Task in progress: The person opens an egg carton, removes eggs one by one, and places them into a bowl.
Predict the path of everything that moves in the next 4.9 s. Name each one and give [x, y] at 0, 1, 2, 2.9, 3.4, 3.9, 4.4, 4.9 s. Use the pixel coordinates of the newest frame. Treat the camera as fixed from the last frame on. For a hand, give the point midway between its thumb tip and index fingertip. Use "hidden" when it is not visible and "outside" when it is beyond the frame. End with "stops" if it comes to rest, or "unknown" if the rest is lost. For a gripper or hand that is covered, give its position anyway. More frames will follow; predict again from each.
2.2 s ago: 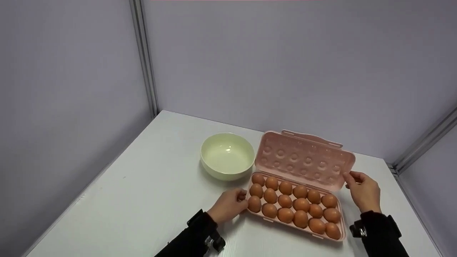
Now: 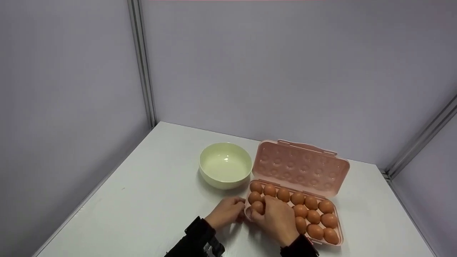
brown egg: [257, 208] [264, 200] [261, 201] [231, 174] [227, 172] [221, 183] [221, 185] [220, 187]
left hand: [245, 205] [263, 202] [260, 200] [231, 174] [227, 175] [217, 189] [218, 190] [250, 185]
right hand: [256, 210] [262, 199] [260, 199] [259, 204] [260, 205] [259, 202] [254, 197] [253, 196]

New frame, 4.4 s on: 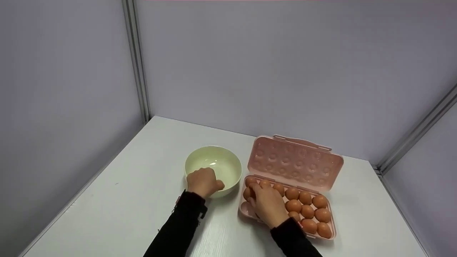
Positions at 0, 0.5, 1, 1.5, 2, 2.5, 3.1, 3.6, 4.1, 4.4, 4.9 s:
brown egg: [248, 193] [248, 193] [253, 191] [261, 183] [262, 184] [257, 187] hidden hidden hidden [250, 184] [243, 180]
left hand: [212, 185] [244, 180] [255, 195] [255, 193] [260, 192] [257, 190] [256, 191] [256, 188] [252, 187] [248, 185] [239, 180]
right hand: [249, 192] [248, 191] [253, 190] [261, 179] [257, 184] [255, 186] [253, 186] [253, 186] [253, 187] [252, 187] [248, 190]

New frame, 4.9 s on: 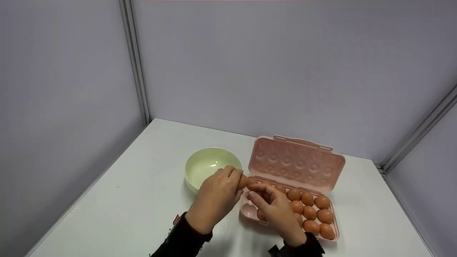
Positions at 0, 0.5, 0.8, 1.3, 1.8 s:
brown egg: [243, 182] [220, 175] [215, 179] [212, 182] hidden
left hand: [239, 182] [215, 182] [210, 186] stops

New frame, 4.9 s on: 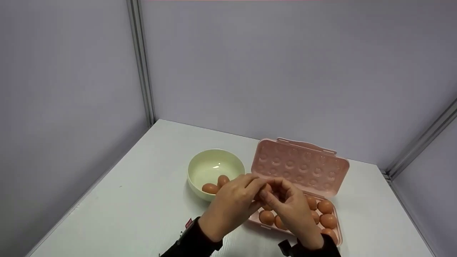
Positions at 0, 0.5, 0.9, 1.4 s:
brown egg: [265, 190] [246, 183] [223, 174] [220, 177]
left hand: [268, 190] [245, 184] [220, 179] [217, 181]

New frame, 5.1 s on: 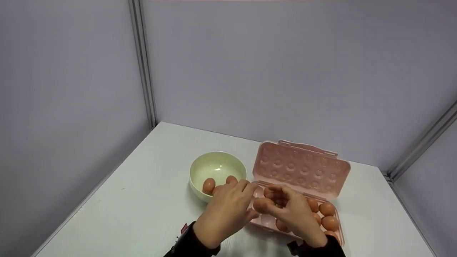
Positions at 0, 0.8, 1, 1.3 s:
left hand: [254, 202] [264, 209] [262, 210] [262, 206]

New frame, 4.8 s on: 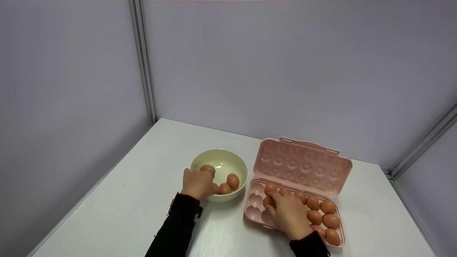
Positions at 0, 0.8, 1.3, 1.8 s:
brown egg: [268, 202] [268, 203] [272, 192] [288, 191]
left hand: [211, 186] [212, 189] [236, 176] [286, 194]
right hand: [266, 202] [267, 200] [270, 192] [285, 191]

